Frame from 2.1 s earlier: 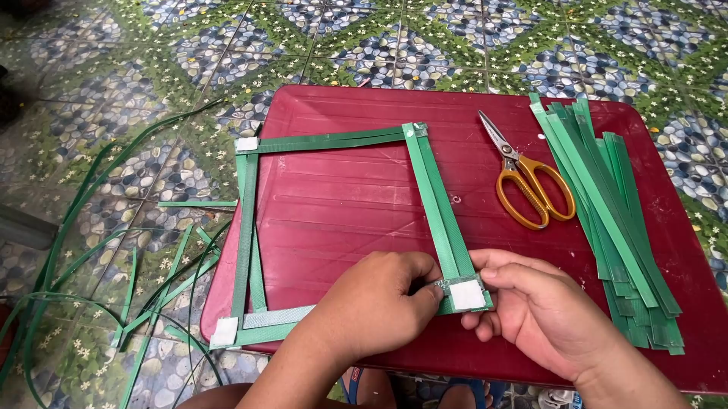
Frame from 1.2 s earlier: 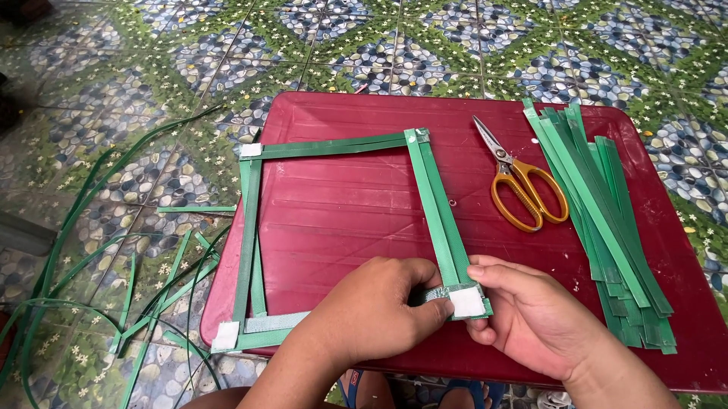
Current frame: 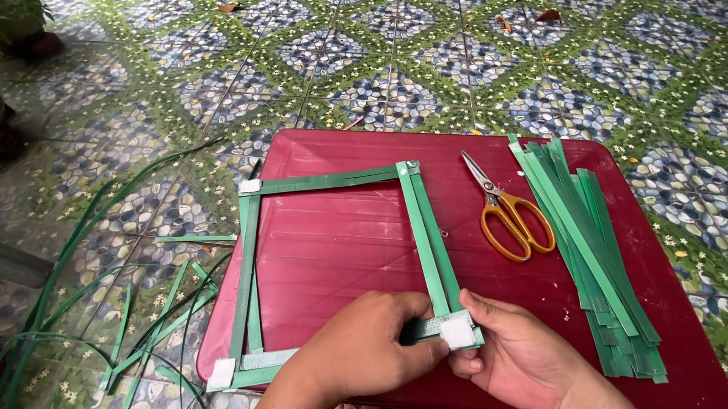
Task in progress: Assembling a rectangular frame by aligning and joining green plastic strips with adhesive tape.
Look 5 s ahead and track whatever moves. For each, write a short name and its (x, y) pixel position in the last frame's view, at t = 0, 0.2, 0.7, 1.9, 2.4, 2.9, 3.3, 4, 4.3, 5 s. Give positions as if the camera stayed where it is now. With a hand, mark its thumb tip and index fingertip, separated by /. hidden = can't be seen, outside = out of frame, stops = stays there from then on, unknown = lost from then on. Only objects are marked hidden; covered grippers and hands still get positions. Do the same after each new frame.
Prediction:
taped green strip frame: (344, 266) (343, 265) (347, 259) (353, 256) (336, 262) (338, 256) (339, 253) (349, 255) (351, 256) (366, 258)
green plastic strip: (439, 250) (438, 250) (442, 243) (448, 242) (516, 230) (482, 237) (501, 247) (491, 249) (491, 250) (467, 262)
green plastic strip: (253, 290) (254, 289) (262, 283) (282, 288) (268, 289) (278, 268) stops
green strip with tape residue: (328, 177) (328, 178) (333, 173) (343, 173) (326, 177) (342, 165) (345, 163) (361, 167) (363, 171) (379, 164)
white tape square: (457, 332) (456, 329) (462, 319) (462, 321) (452, 323) (448, 334) (450, 332) (455, 341) (458, 344) (467, 357)
left hand: (447, 345)/(422, 343) (448, 345)/(424, 341) (464, 338)/(442, 296) (462, 331)/(456, 298) (454, 343)/(447, 305) (443, 352)/(447, 319) (448, 352)/(449, 316) (455, 361)/(459, 323) (456, 363)/(459, 326) (463, 374)/(470, 338)
right hand: (462, 294)/(454, 310) (462, 291)/(455, 310) (468, 286)/(452, 284) (473, 285)/(441, 296) (491, 275)/(471, 282) (497, 276)/(497, 301) (502, 270)/(491, 302) (474, 281)/(450, 292) (473, 283)/(452, 296) (465, 285)/(460, 304)

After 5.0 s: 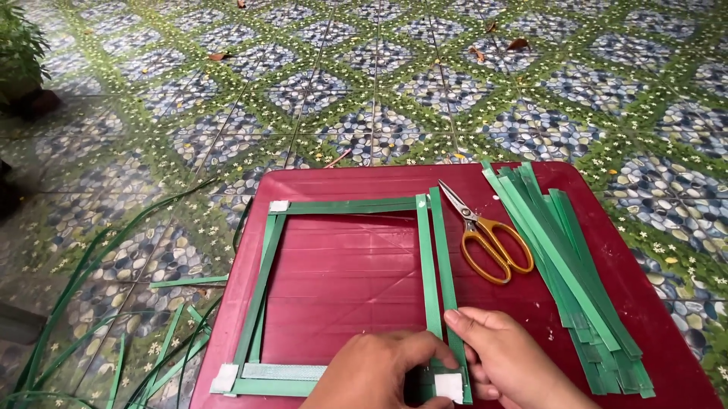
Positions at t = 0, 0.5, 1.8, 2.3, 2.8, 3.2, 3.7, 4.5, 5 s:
green plastic strip: (260, 312) (260, 312) (260, 312) (260, 312) (260, 312) (260, 312) (260, 312) (260, 312) (250, 274)
left hand: (444, 405)/(450, 367) (446, 395)/(453, 362) (458, 404)/(448, 362) (457, 398)/(443, 362) outside/(439, 328) (440, 407)/(439, 333) (452, 406)/(441, 327) (425, 369)/(430, 323) (257, 306)/(255, 288)
right hand: (448, 312)/(445, 332) (449, 310)/(437, 320) (447, 329)/(466, 373) (444, 328)/(473, 360) (450, 328)/(452, 296) (449, 329)/(448, 296) (453, 353)/(446, 301) (445, 338)/(447, 299) (434, 334)/(461, 293)

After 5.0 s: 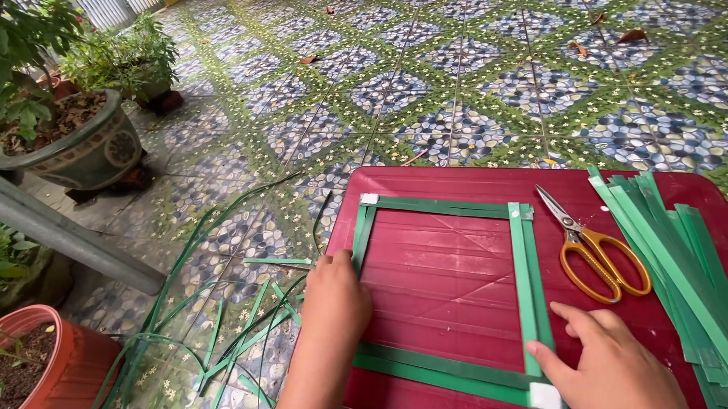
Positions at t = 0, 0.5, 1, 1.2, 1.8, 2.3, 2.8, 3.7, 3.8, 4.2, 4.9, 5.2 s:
taped green strip frame: (439, 291) (459, 295) (466, 299) (469, 299) (480, 307) (481, 318) (489, 304) (445, 316) (456, 310) (491, 314) (513, 344) (518, 330)
green plastic strip: (539, 298) (544, 290) (553, 289) (551, 288) (556, 294) (551, 305) (563, 292) (460, 340) (419, 339) (395, 297) (371, 302) (384, 297)
green plastic strip: (357, 256) (374, 289) (370, 289) (372, 290) (351, 280) (380, 302) (385, 307) (429, 304) (405, 298) (391, 289) (370, 296) (384, 292)
green strip with tape residue: (444, 204) (450, 205) (456, 207) (458, 207) (459, 212) (453, 219) (453, 196) (406, 215) (421, 223) (414, 232) (396, 301) (397, 282)
left hand: (349, 288)/(348, 271) (376, 295)/(367, 272) (403, 278)/(365, 267) (362, 280)/(361, 275) (339, 294)/(337, 283) (359, 282)/(362, 283) (383, 277)/(388, 277) (422, 258)/(439, 265) (402, 250)/(413, 257) (415, 285)/(440, 273) (368, 231)/(431, 258) (412, 260)/(441, 275)
right hand: (527, 341)/(559, 304) (548, 340)/(571, 299) (564, 336)/(584, 301) (565, 333)/(590, 298) (584, 337)/(599, 303) (579, 341)/(582, 347) (591, 326)/(581, 333) (568, 326)/(547, 323) (593, 317)/(573, 306) (639, 306)/(619, 289) (631, 327)/(607, 298) (616, 299)/(628, 263)

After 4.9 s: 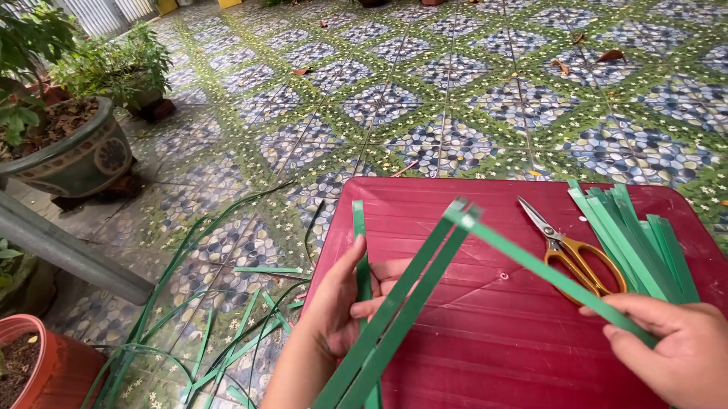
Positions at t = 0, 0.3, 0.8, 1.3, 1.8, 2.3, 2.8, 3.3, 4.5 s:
taped green strip frame: (500, 347) (505, 332) (471, 299) (496, 283) (493, 276) (480, 283) (478, 281) (481, 283) (481, 295)
green plastic strip: (366, 307) (379, 302) (372, 297) (366, 301) (358, 302) (364, 299) (358, 285) (358, 282) (366, 288)
green plastic strip: (365, 301) (379, 296) (371, 294) (365, 299) (357, 300) (363, 297) (357, 282) (357, 280) (365, 286)
green strip with tape residue: (389, 307) (391, 287) (377, 271) (365, 267) (358, 264) (365, 265) (363, 259) (366, 262) (367, 275)
white tape square: hidden hidden (533, 217) (616, 181) (629, 178) (617, 178) (605, 180) (607, 177) (591, 188)
left hand: (363, 238)/(423, 264) (406, 266)/(433, 280) (382, 244)/(411, 251) (368, 237)/(388, 244) (363, 235)/(385, 233) (374, 235)/(390, 236) (370, 231)/(393, 230) (372, 235)/(398, 235) (381, 251)/(399, 251)
right hand: (609, 328)/(587, 302) (595, 302)/(605, 268) (571, 299)/(572, 291) (617, 278)/(598, 285) (609, 279)/(591, 285) (604, 280)/(570, 269) (595, 290)/(566, 279) (605, 280)/(569, 280) (595, 286)/(566, 292)

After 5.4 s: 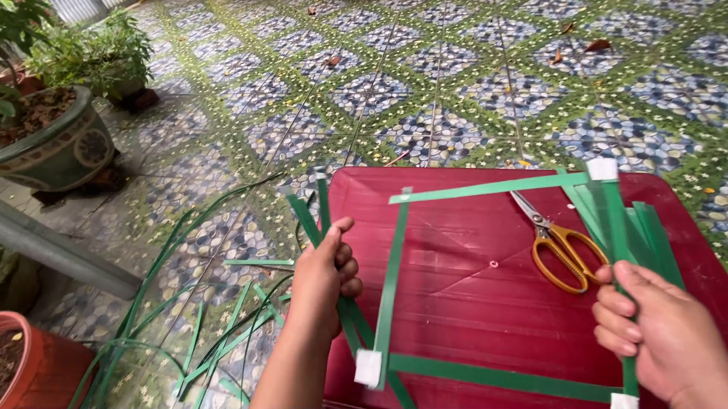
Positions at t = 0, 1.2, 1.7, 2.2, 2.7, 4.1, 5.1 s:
taped green strip frame: (500, 284) (493, 281) (472, 278) (454, 308) (443, 283) (400, 272) (399, 267)
green plastic strip: (347, 304) (354, 282) (344, 266) (369, 252) (497, 349) (462, 327) (463, 325)
green plastic strip: (346, 302) (354, 280) (344, 264) (369, 252) (497, 349) (462, 327) (463, 325)
green strip with tape residue: (339, 278) (354, 271) (342, 255) (374, 242) (532, 336) (474, 316) (472, 316)
white tape square: (602, 169) (599, 160) (588, 173) (518, 200) (541, 402) (494, 365) (489, 356)
left hand: (334, 228)/(350, 218) (390, 257)/(390, 252) (376, 248)/(377, 248) (394, 246)/(409, 250) (527, 362)/(514, 366) (472, 347)/(458, 359) (471, 343)/(454, 355)
right hand: (615, 267)/(602, 278) (601, 264)/(580, 279) (581, 279)/(560, 284) (543, 292)/(542, 279) (539, 282)/(543, 271) (492, 377)/(503, 361) (502, 359)/(502, 375)

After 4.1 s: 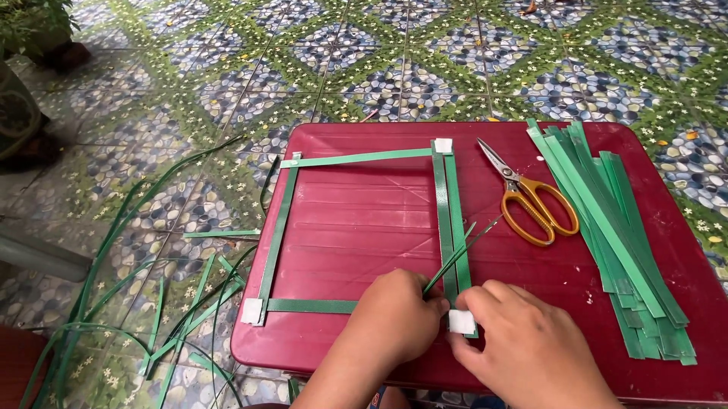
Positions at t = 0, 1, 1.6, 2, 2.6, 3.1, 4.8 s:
taped green strip frame: (364, 233) (363, 228) (359, 231) (359, 230) (368, 226) (365, 228) (381, 283)
green plastic strip: (430, 286) (431, 284) (431, 283) (432, 285) (433, 285) (434, 284) (435, 353)
green plastic strip: (430, 286) (431, 284) (431, 283) (432, 285) (433, 285) (434, 284) (435, 353)
green strip with tape residue: (441, 274) (440, 274) (439, 275) (441, 276) (442, 277) (443, 275) (462, 354)
left hand: (440, 305)/(425, 319) (438, 302)/(422, 314) (439, 300)/(423, 313) (438, 300)/(427, 314) (440, 303)/(424, 314) (436, 301)/(428, 313) (448, 369)/(439, 378)
right hand: (460, 333)/(471, 317) (470, 314)/(469, 331) (458, 327)/(460, 315) (461, 314)/(472, 323) (461, 321)/(470, 321) (457, 316)/(458, 314) (490, 269)/(498, 283)

